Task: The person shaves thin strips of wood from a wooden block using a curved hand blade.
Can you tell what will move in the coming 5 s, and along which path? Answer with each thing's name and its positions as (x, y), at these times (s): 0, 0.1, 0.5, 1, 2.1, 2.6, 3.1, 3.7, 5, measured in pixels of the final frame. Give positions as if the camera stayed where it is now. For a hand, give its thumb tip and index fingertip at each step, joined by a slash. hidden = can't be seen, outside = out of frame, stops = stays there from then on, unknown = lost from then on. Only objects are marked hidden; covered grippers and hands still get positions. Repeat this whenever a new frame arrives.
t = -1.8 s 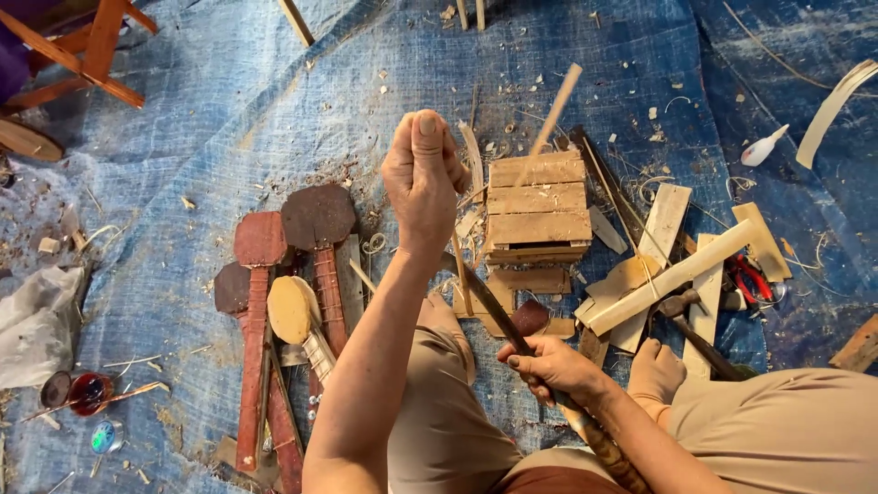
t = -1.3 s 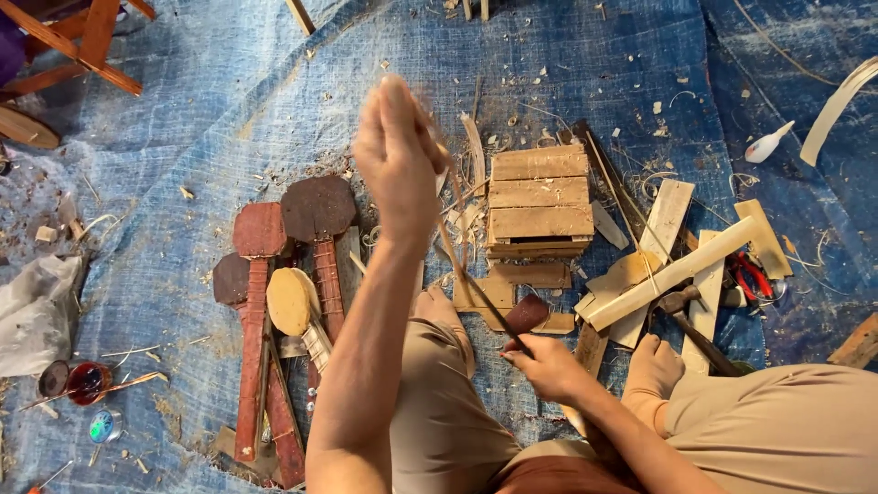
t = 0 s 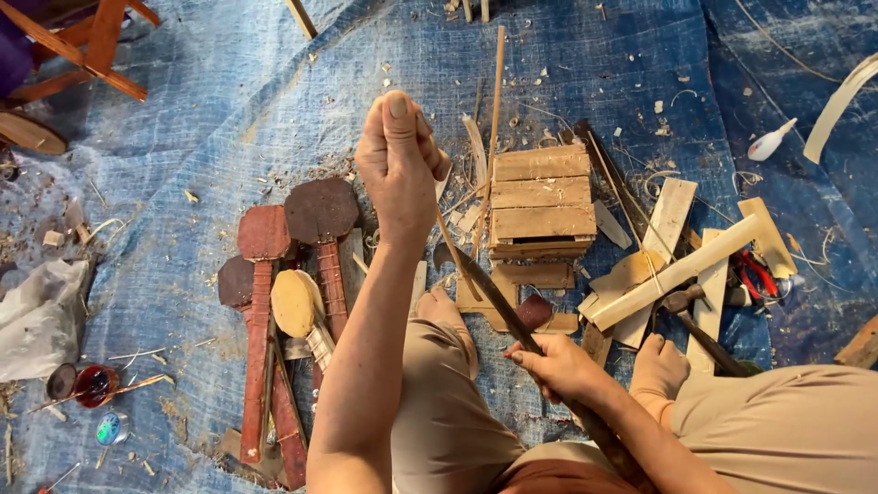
curved blade with long wooden handle: (531, 349) (536, 352) (530, 349) (530, 324) (549, 270) (554, 157) (618, 211) (677, 260) (637, 257)
thin bamboo stick: (444, 233) (436, 236) (445, 239) (479, 228) (452, 137) (382, 65) (518, 116) (588, 150) (585, 158)
left hand: (392, 105)/(420, 129) (397, 104)/(423, 137) (403, 112)/(434, 147) (493, 161)/(495, 173) (442, 119)/(442, 110) (347, 89)/(340, 76) (501, 107)/(507, 100) (575, 137)/(581, 131) (574, 135)/(578, 132)
right hand: (517, 357)/(509, 359) (521, 364)/(508, 360) (515, 357)/(512, 359) (518, 330)/(518, 341) (544, 262)/(535, 263) (503, 82)/(505, 105) unknown

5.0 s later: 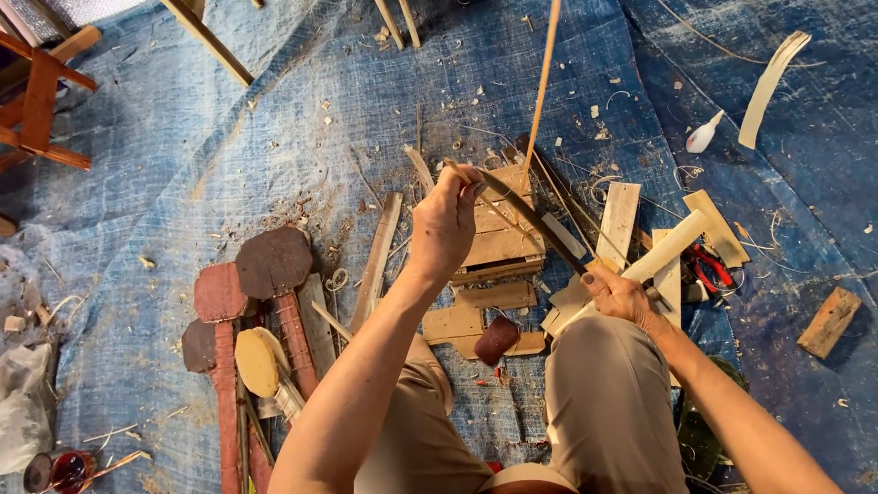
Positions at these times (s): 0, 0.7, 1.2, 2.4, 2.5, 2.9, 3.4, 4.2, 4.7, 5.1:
curved blade with long wooden handle: (584, 272) (570, 273) (566, 295) (565, 282) (567, 285) (563, 294) (579, 273) (606, 281) (624, 276) (602, 232)
thin bamboo stick: (491, 206) (489, 204) (485, 200) (489, 214) (493, 218) (488, 210) (501, 218) (480, 206) (371, 175) (469, 242)
left hand: (477, 184)/(479, 182) (483, 186)/(483, 186) (484, 187)/(484, 186) (487, 194)/(490, 193) (487, 196)/(492, 195) (488, 196)/(493, 196) (491, 192)/(495, 188) (463, 183)/(469, 180) (377, 169)/(386, 169) (472, 273)/(465, 271)
right hand: (584, 277)/(585, 285) (575, 279)/(574, 291) (565, 284)/(566, 311) (572, 294)/(578, 298) (571, 291)/(579, 304) (570, 289)/(571, 311) (586, 279)/(586, 292) (599, 287)/(613, 296) (628, 294)/(640, 287) (561, 230)/(578, 238)

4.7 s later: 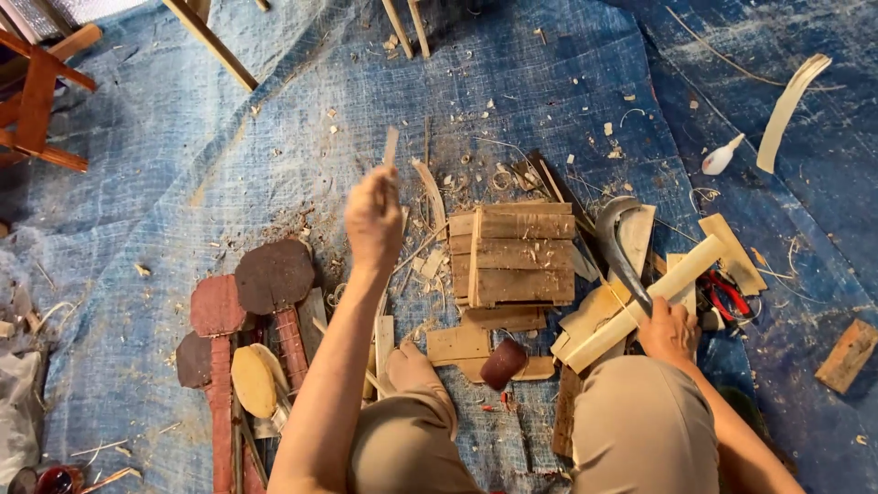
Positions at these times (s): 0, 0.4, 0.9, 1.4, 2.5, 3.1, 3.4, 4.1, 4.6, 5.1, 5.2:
curved blade with long wooden handle: (642, 299) (623, 254) (623, 254) (623, 254) (710, 286) outside (845, 302) (659, 402) (641, 382) (621, 390) (619, 389)
thin bamboo stick: (386, 185) (478, 252) (442, 291) (437, 294) (416, 267) (450, 286) (461, 303) (470, 285) (543, 279) (562, 291) (561, 291)
slatted wooden box: (516, 255) (517, 240) (504, 215) (499, 222) (501, 276) stops
left hand: (392, 180)/(401, 180) (481, 283)/(473, 281) (481, 265)/(463, 231) (468, 269)/(450, 237) (383, 197)/(428, 166) (417, 240)/(432, 215) (445, 243)/(453, 216) (443, 230)/(443, 193) (550, 285)/(560, 273) (550, 301)/(576, 276) (551, 299)/(575, 274)
right hand: (641, 314)/(653, 306) (575, 245)/(591, 254) (540, 249)/(566, 225) (532, 246)/(548, 216) (700, 304)/(717, 285) outside (864, 47)/(769, 107) (651, 324)/(637, 320) (594, 328)/(572, 257) (573, 354)/(564, 281) (573, 353)/(563, 281)

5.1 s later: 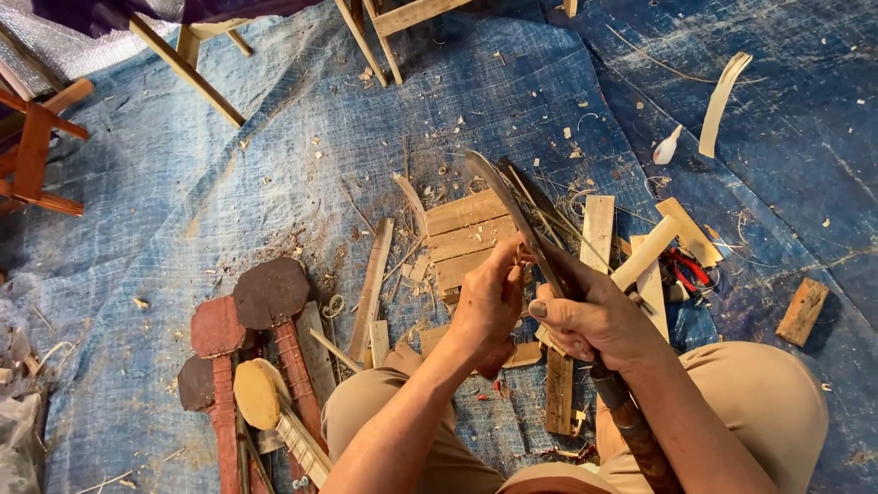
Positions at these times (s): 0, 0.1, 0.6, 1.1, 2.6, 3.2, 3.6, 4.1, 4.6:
curved blade with long wooden handle: (576, 322) (575, 323) (575, 333) (569, 333) (565, 339) (563, 335) (559, 338) (547, 346) (541, 350)
thin bamboo stick: (524, 258) (523, 259) (523, 262) (519, 262) (509, 267) (506, 259) (494, 276) (481, 267) (471, 261)
left hand: (515, 270)/(533, 242) (516, 268)/(533, 241) (525, 266)/(535, 250) (520, 263)/(526, 262) (515, 267)/(522, 260) (511, 266)/(518, 262) (488, 265)/(494, 251) (487, 258)/(492, 243) (464, 235)/(472, 231)
right hand: (536, 306)/(523, 246) (537, 306)/(522, 247) (537, 308)/(520, 260) (532, 306)/(523, 278) (518, 301)/(508, 264) (515, 301)/(506, 269) (510, 295)/(501, 263) (502, 308)/(502, 269) (492, 311)/(492, 271)

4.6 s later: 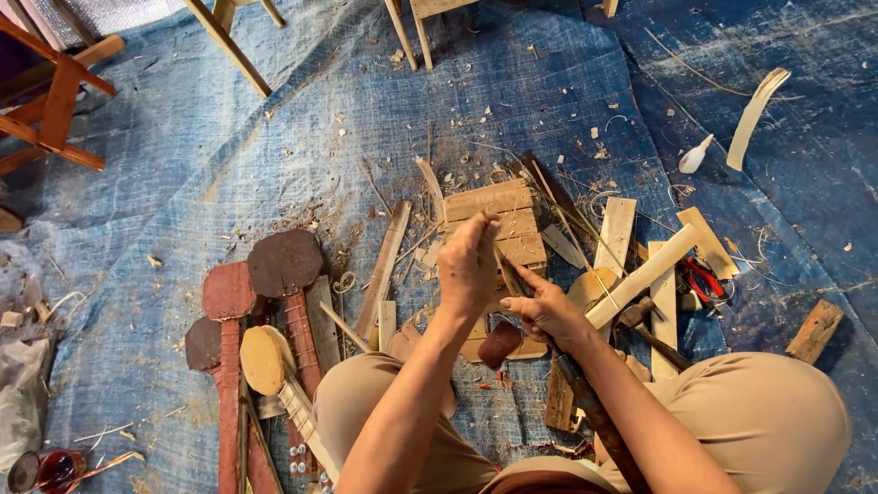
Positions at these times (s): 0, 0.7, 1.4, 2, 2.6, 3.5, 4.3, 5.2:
curved blade with long wooden handle: (554, 346) (545, 361) (532, 372) (533, 369) (524, 372) (527, 373) (566, 348) (608, 334)
thin bamboo stick: (494, 250) (434, 242) (416, 254) (399, 250) (403, 256) (402, 259) (458, 259) (552, 268)
left hand: (489, 222)/(498, 219) (372, 198)/(393, 178) (352, 204)/(372, 182) (325, 200)/(345, 176) (328, 205)/(350, 184) (327, 211)/(346, 186) (412, 209)/(444, 194) (551, 260)/(560, 254)
right hand: (508, 302)/(511, 263) (490, 319)/(496, 280) (479, 339)/(485, 298) (483, 326)/(476, 295) (475, 342)/(466, 330) (475, 337)/(465, 330) (539, 266)/(515, 285) (603, 272)/(563, 249)

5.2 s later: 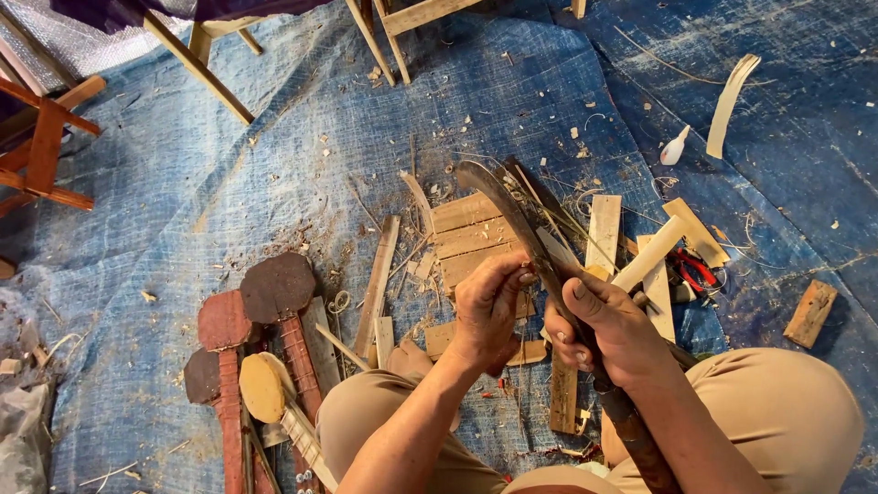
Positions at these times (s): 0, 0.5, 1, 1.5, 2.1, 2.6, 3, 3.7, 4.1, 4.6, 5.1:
curved blade with long wooden handle: (587, 340) (579, 346) (578, 350) (563, 346) (561, 340) (565, 343) (561, 345) (546, 358) (540, 355) (539, 361) (599, 337)
thin bamboo stick: (527, 279) (523, 286) (520, 283) (505, 277) (505, 275) (503, 275) (499, 269) (469, 263) (418, 258) (420, 271) (527, 272)
left hand: (526, 270)/(534, 264) (519, 273)/(530, 268) (518, 269)/(526, 263) (506, 265)/(512, 259) (508, 262)/(513, 260) (507, 264)/(510, 263) (504, 276)/(506, 267) (457, 241)/(462, 231) (380, 235)/(381, 213) (373, 248)/(374, 221) (522, 273)/(525, 263)
right hand: (576, 279)/(537, 257) (567, 287)/(530, 267) (558, 282)/(526, 265) (538, 268)/(510, 263) (536, 262)/(509, 256) (537, 264)/(509, 256) (527, 271)/(507, 267) (505, 284)/(495, 276) (505, 286)/(493, 298) (502, 307)/(501, 316) (590, 250)/(566, 300)

